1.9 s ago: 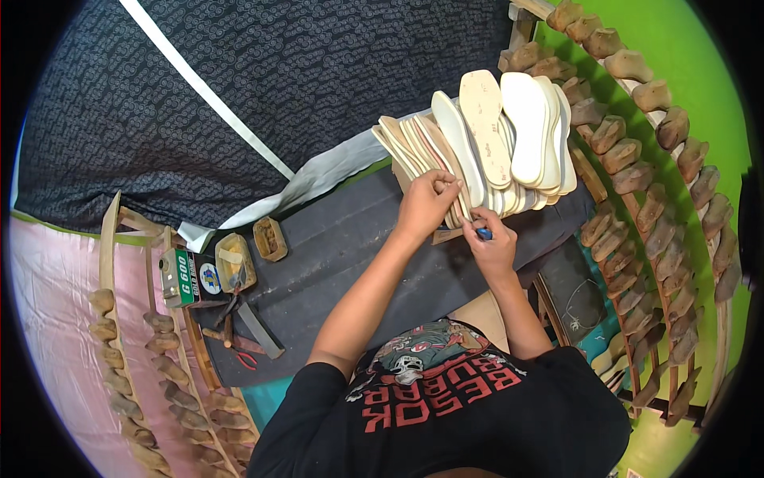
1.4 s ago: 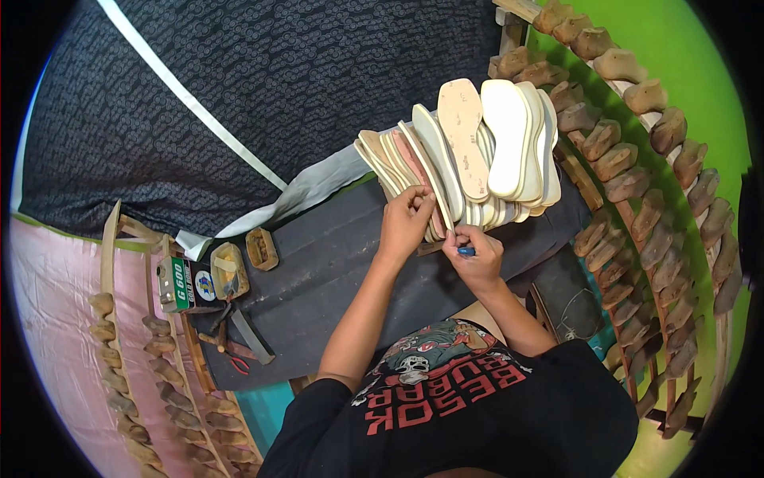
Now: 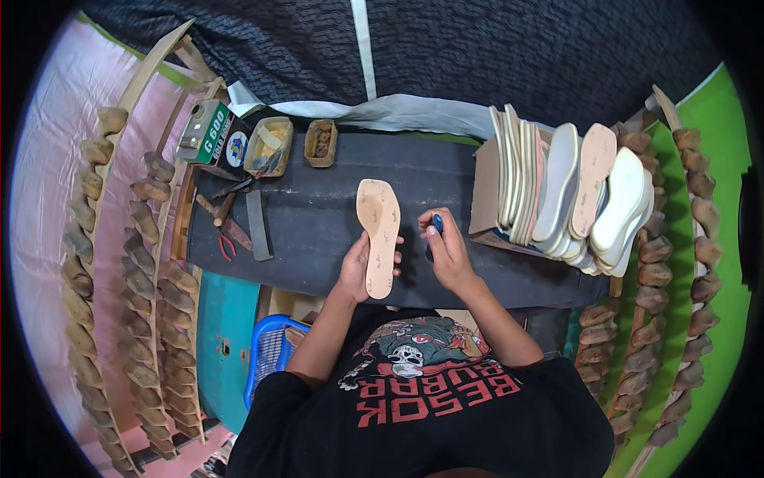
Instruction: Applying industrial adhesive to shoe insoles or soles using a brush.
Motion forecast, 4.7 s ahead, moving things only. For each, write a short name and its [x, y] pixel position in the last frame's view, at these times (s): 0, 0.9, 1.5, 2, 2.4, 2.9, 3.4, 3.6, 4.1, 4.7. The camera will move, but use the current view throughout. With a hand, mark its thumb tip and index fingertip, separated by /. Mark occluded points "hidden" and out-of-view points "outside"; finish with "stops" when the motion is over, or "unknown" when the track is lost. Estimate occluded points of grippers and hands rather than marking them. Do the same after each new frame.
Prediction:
blue-handled glue brush: [434, 229] [332, 138] [339, 135] [388, 147] [401, 152] [372, 224] [431, 199] [423, 253] [456, 224] [466, 237]
tan shoe insole: [381, 235] [328, 224] [328, 219] [336, 208] [353, 204] [365, 204] [395, 236] [393, 237] [409, 249] [414, 247]
left hand: [364, 232]/[394, 230] [319, 228]/[342, 226] [320, 222]/[341, 221] [327, 216]/[346, 211] [340, 212]/[359, 207] [349, 211]/[366, 202] [379, 246]/[392, 234] [381, 247]/[391, 234] [393, 258]/[407, 248] [396, 257]/[410, 244]
right hand: [430, 230]/[424, 222] [336, 141]/[339, 131] [343, 135]/[349, 130] [413, 138]/[409, 149] [419, 149]/[423, 152] [368, 235]/[376, 222] [426, 213]/[440, 200] [421, 272]/[433, 261] [455, 238]/[466, 228] [464, 249]/[474, 235]

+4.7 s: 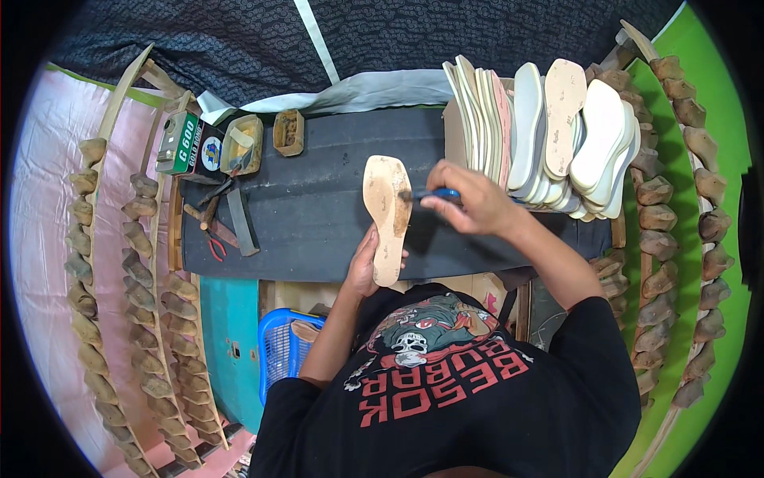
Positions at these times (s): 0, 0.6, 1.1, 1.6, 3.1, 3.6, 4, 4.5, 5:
blue-handled glue brush: [429, 195] [406, 255] [412, 205] [407, 259] [330, 173] [305, 123] [308, 129] [314, 119] [332, 115]
tan shoe insole: [389, 217] [378, 197] [385, 198] [372, 187] [335, 217] [308, 228] [303, 227] [306, 226] [320, 204]
left hand: [372, 231]/[388, 217] [363, 211]/[377, 192] [370, 213]/[390, 197] [353, 198]/[379, 185] [322, 229]/[339, 212] [297, 239]/[314, 225] [293, 239]/[307, 224] [301, 241]/[310, 222] [309, 225]/[317, 205]
right hand: [428, 207]/[437, 191] [410, 277]/[420, 267] [416, 225]/[424, 213] [410, 279]/[419, 264] [335, 173]/[338, 161] [310, 118]/[311, 118] [309, 121]/[311, 122] [321, 108]/[323, 111] [345, 100]/[343, 103]

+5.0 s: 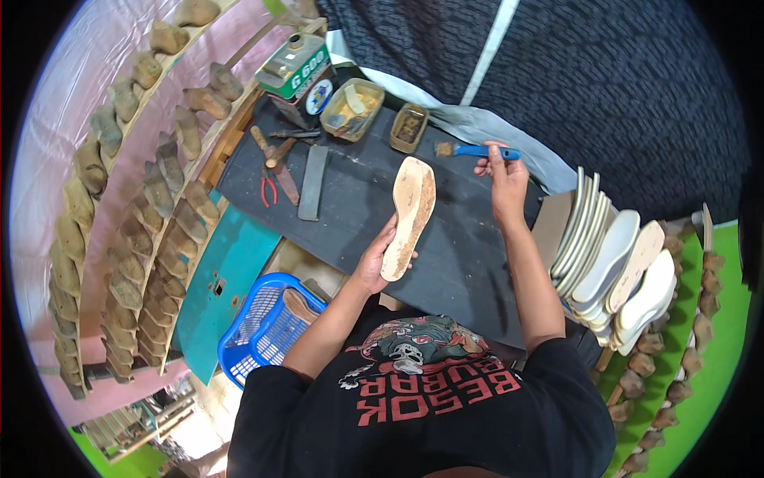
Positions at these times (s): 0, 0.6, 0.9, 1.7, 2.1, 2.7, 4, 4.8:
blue-handled glue brush: [476, 151] [492, 236] [471, 293] [448, 300] [469, 270] [464, 291] [500, 263] [480, 207]
tan shoe insole: [411, 216] [454, 237] [462, 234] [440, 228] [449, 233] [448, 242] [464, 248] [448, 220]
left hand: [393, 232]/[402, 213] [437, 252]/[446, 230] [436, 246]/[453, 225] [420, 246]/[432, 220] [425, 251]/[439, 225] [430, 256]/[440, 232] [444, 267]/[454, 240] [425, 231]/[440, 212]
right hand: [497, 148]/[490, 146] [489, 249]/[495, 234] [470, 303]/[473, 289] [445, 314]/[447, 298] [466, 281]/[470, 268] [466, 304]/[466, 289] [495, 263]/[507, 258] [479, 206]/[488, 201]

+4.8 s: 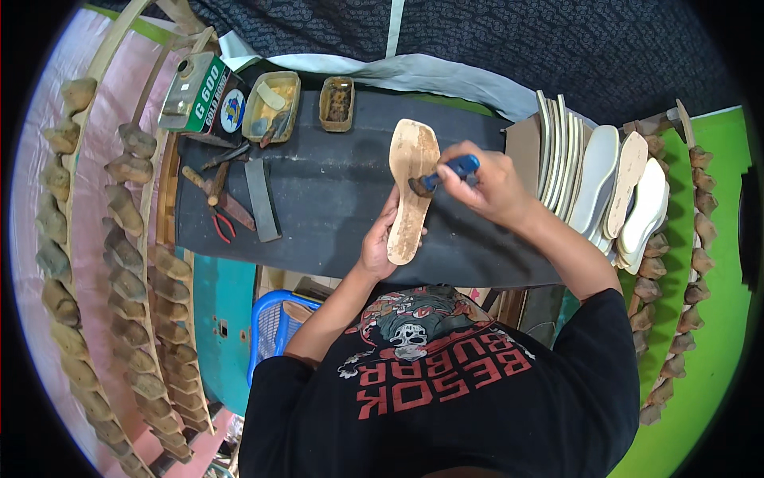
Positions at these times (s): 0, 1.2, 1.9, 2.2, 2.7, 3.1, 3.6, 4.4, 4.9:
blue-handled glue brush: [442, 176] [351, 88] [383, 93] [403, 99] [402, 135] [400, 133] [420, 122] [414, 138] [386, 173]
tan shoe insole: [412, 190] [354, 190] [366, 171] [383, 180] [390, 198] [391, 204] [393, 198] [391, 195] [392, 190]
left hand: [391, 212]/[400, 183] [330, 211]/[348, 191] [341, 193]/[358, 168] [352, 199]/[372, 174] [359, 218]/[384, 191] [359, 223]/[382, 194] [360, 218]/[382, 184] [359, 217]/[381, 181] [360, 212]/[382, 175]
right hand: [440, 176]/[448, 167] [349, 84]/[359, 84] [387, 83]/[395, 82] [402, 105]/[412, 94] [400, 147]/[406, 129] [397, 145]/[403, 127] [419, 128]/[427, 115] [412, 145]/[417, 134] [387, 182]/[390, 169]

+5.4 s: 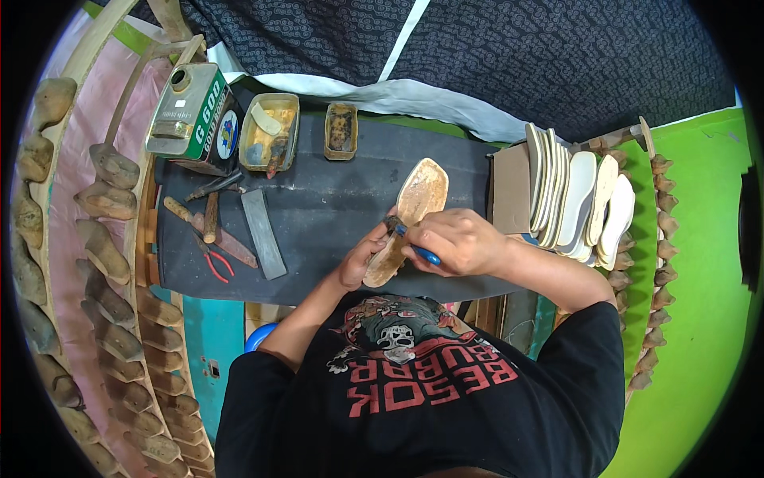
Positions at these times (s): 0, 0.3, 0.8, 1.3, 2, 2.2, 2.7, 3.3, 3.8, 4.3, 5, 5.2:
blue-handled glue brush: [411, 240] [437, 175] [401, 262] [398, 271] [409, 284] [437, 263] [468, 300] [497, 312] [515, 307] [478, 224] [380, 145] [364, 141]
tan shoe insole: [408, 220] [411, 225] [401, 204] [401, 197] [403, 189] [413, 185] [448, 194] [459, 217] [464, 227] [438, 254] [369, 261] [355, 256]
left hand: [382, 241]/[391, 209] [385, 247]/[396, 209] [361, 207]/[394, 191] [358, 201]/[393, 184] [357, 193]/[390, 174] [362, 196]/[398, 174] [400, 203]/[431, 178] [423, 239]/[441, 202] [441, 248]/[451, 210] [436, 275]/[420, 243] [369, 281]/[353, 251] [351, 275]/[341, 244]
right hand: [409, 248]/[416, 237] [432, 186]/[439, 173] [404, 277]/[411, 267] [398, 283]/[405, 271] [405, 293]/[421, 286] [430, 277]/[447, 268] [463, 311]/[475, 302] [498, 318]/[506, 311] [514, 314]/[523, 305] [479, 226]/[472, 230] [393, 158]/[391, 144] [374, 151]/[373, 138]

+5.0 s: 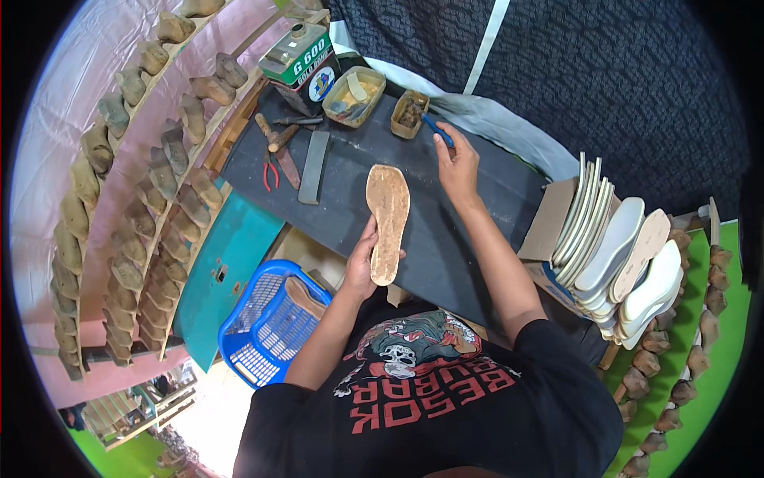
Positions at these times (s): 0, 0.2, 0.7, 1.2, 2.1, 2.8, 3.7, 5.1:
blue-handled glue brush: [433, 127] [424, 123] [413, 134] [408, 125] stops
tan shoe insole: [387, 222] [378, 213] [375, 186] [383, 190] [333, 287] [309, 310] [309, 296] hidden
left hand: [376, 235]/[380, 211] [365, 223]/[373, 202] [360, 193]/[373, 178] [368, 199]/[379, 182] [350, 320]/[342, 300] [324, 330]/[311, 318] [326, 314]/[320, 310] [516, 259]/[528, 246]
right hand: [438, 137]/[441, 127] [427, 131]/[431, 121] [410, 143]/[415, 130] [414, 178]/[424, 168] [350, 288]/[340, 273] [323, 324]/[321, 317] [316, 310]/[316, 308] [547, 280]/[577, 261]

